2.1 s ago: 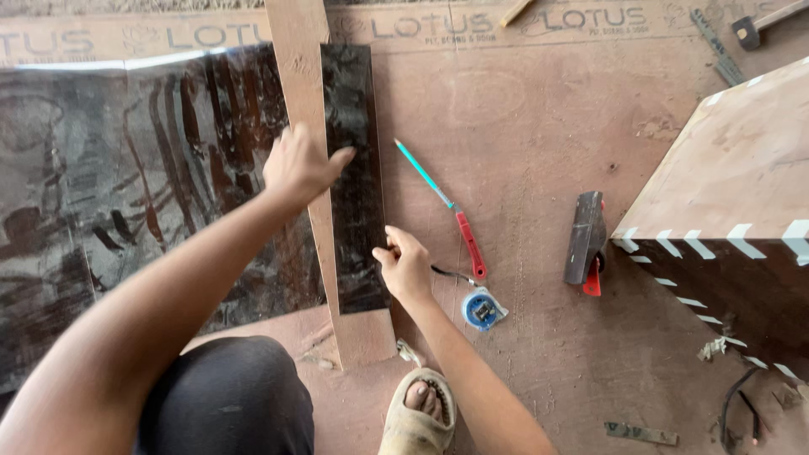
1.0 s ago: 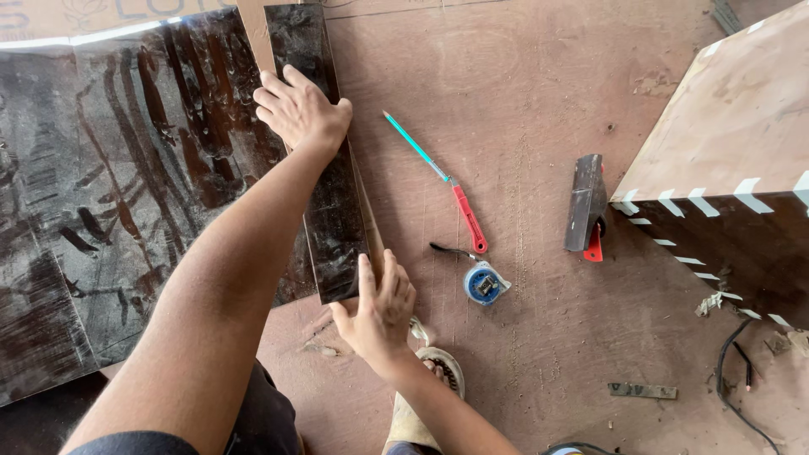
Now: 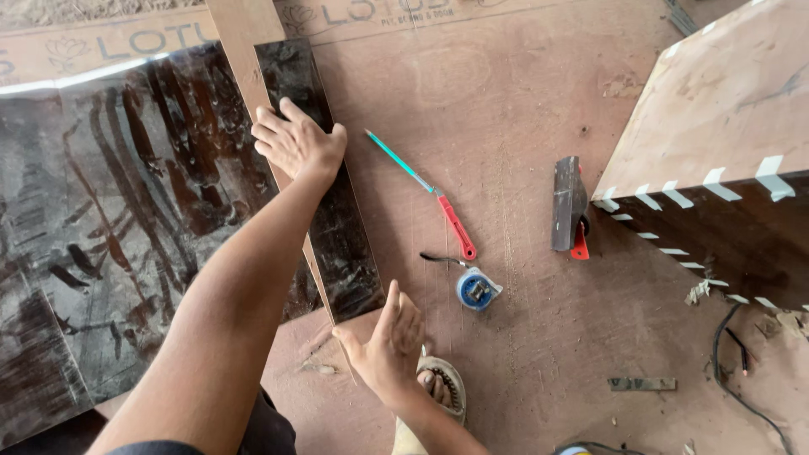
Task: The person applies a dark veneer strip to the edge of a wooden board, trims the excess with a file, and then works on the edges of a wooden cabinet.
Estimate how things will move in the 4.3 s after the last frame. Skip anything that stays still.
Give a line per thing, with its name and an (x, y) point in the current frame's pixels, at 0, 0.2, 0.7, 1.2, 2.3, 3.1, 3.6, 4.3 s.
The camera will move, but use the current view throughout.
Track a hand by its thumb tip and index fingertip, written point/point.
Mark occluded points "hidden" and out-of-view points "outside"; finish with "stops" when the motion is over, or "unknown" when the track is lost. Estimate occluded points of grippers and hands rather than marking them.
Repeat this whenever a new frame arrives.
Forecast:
left hand: (335, 133)/(280, 104) (335, 127)/(280, 105) (334, 123)/(279, 100) (327, 128)/(279, 101) (320, 123)/(280, 104) (319, 122)/(279, 101) (317, 122)/(278, 99) (325, 114)/(289, 85)
right hand: (337, 332)/(398, 281) (333, 321)/(385, 274) (345, 318)/(392, 275) (385, 294)/(389, 290) (380, 294)/(387, 293) (381, 297)/(386, 298) stops

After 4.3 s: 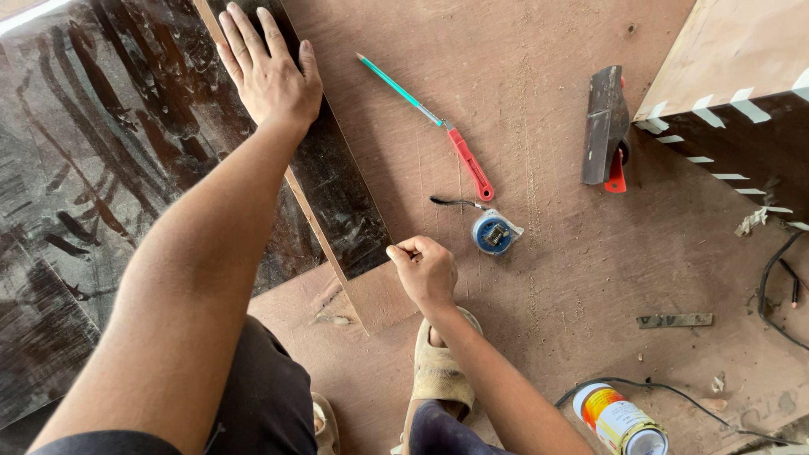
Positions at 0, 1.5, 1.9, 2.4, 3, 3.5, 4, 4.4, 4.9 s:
dark glossy veneer strip: (305, 134) (298, 101) stops
black and red hand plane: (605, 129) (605, 129) (598, 119) (453, 218) (409, 251) (411, 269) (413, 272) (381, 202) (409, 260)
left hand: (303, 41)/(256, 7) (305, 36)/(258, 2) (340, 200)/(284, 75) (359, 205)/(296, 85) (363, 213)/(302, 100) (372, 233)/(310, 120) (371, 233)/(310, 119) (372, 227)/(313, 121) (368, 222)/(311, 121)
right hand: (391, 250)/(398, 254) (381, 245)/(402, 244) (591, 122)/(656, 106) (456, 242)/(472, 224) (411, 236)/(417, 232) (416, 259)/(418, 254) (417, 253)/(417, 253) (388, 186)/(390, 190) (412, 242)/(413, 247)

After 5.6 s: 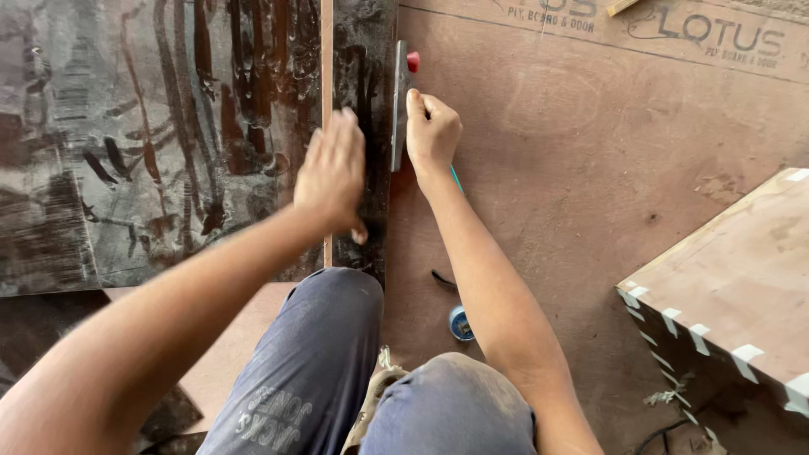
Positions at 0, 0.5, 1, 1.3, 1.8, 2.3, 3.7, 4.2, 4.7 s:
black and red hand plane: (402, 106) (390, 278) (404, 9) (392, 241) (405, 41) (390, 300) (407, 3) (394, 225) (402, 116)
left hand: (364, 246)/(357, 127) (361, 194)/(360, 62) (362, 198)/(361, 68) (360, 181)/(361, 46) (363, 162)/(362, 26) (364, 169)/(366, 34) (364, 165)/(364, 26) (365, 159)/(363, 22) (367, 175)/(369, 70)
right hand: (414, 88)/(414, 111) (398, 257)/(397, 265) outside/(422, 12) (403, 238)/(404, 235) (426, 19)/(421, 56) (413, 188)/(408, 217) outside/(423, 29) (408, 214)/(399, 226) (421, 81)/(415, 92)

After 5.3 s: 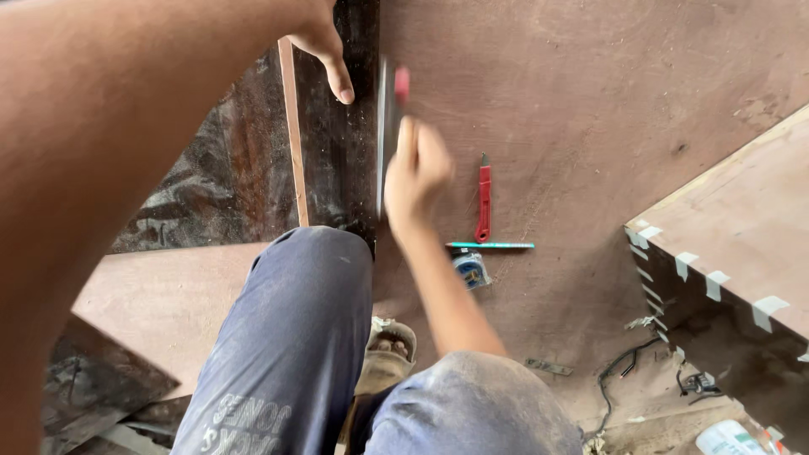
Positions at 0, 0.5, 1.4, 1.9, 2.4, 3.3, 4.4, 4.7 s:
black and red hand plane: (387, 136) (416, 201) (418, 188) (419, 193) (386, 270) (387, 133) (393, 74) (385, 210)
right hand: (409, 133)/(405, 146) (437, 192)/(432, 193) (433, 187)/(430, 187) (433, 192)/(431, 194) (401, 267)/(396, 266) (405, 115)/(395, 127) (418, 63)/(411, 67) (408, 199)/(396, 202)

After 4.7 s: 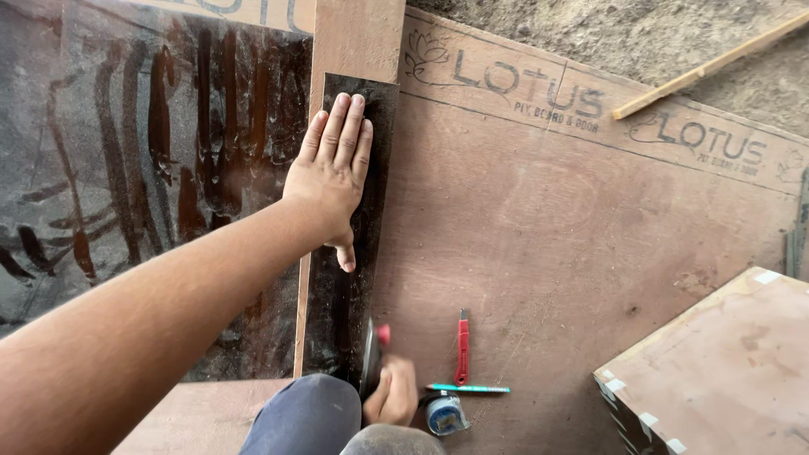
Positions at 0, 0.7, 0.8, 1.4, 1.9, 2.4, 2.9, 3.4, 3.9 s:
dark glossy veneer strip: (349, 230) (349, 230) (349, 230) (349, 230) (351, 275) outside outside outside outside
black and red hand plane: (372, 364) (490, 96) (505, 129) (518, 201) stops
left hand: (344, 269)/(365, 123) (351, 273)/(373, 124) (350, 271)/(371, 122) (391, 205)/(368, 111) (409, 284)/(421, 243) outside outside outside outside
right hand: (393, 354)/(382, 354) (531, 77)/(507, 96) (546, 109)/(524, 127) (456, 331)/(447, 331) (374, 397)/(386, 386) outside outside outside unknown

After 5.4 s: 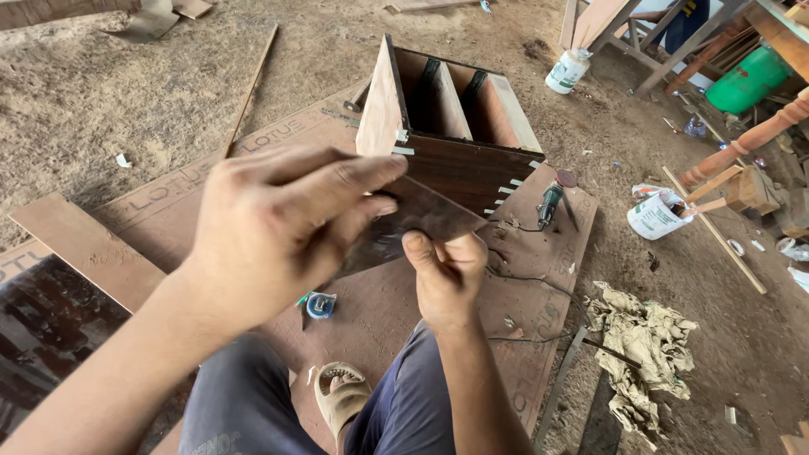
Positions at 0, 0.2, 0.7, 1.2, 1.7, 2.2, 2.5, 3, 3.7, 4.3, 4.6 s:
dark glossy veneer strip: (398, 225) (400, 231) (398, 237) (413, 238) (458, 248) (431, 198) (412, 198) (437, 209) outside (707, 163) (544, 127)
left hand: (373, 200)/(383, 172) (362, 195)/(384, 179) (265, 173)/(271, 190) (239, 271)/(257, 270) (213, 293)/(223, 306) (293, 148)/(299, 161) (380, 174)/(374, 178) (442, 152)/(437, 157) outside outside (353, 77)/(373, 140)
right hand: (413, 236)/(416, 218) (415, 243)/(421, 224) (407, 240)/(409, 230) (433, 235)/(436, 227) (497, 249)/(502, 242) (454, 198)/(452, 204) (471, 174)/(455, 175) (470, 200)/(457, 200) (689, 47)/(669, 58) (786, 175)/(769, 191) (618, 134)/(599, 146)

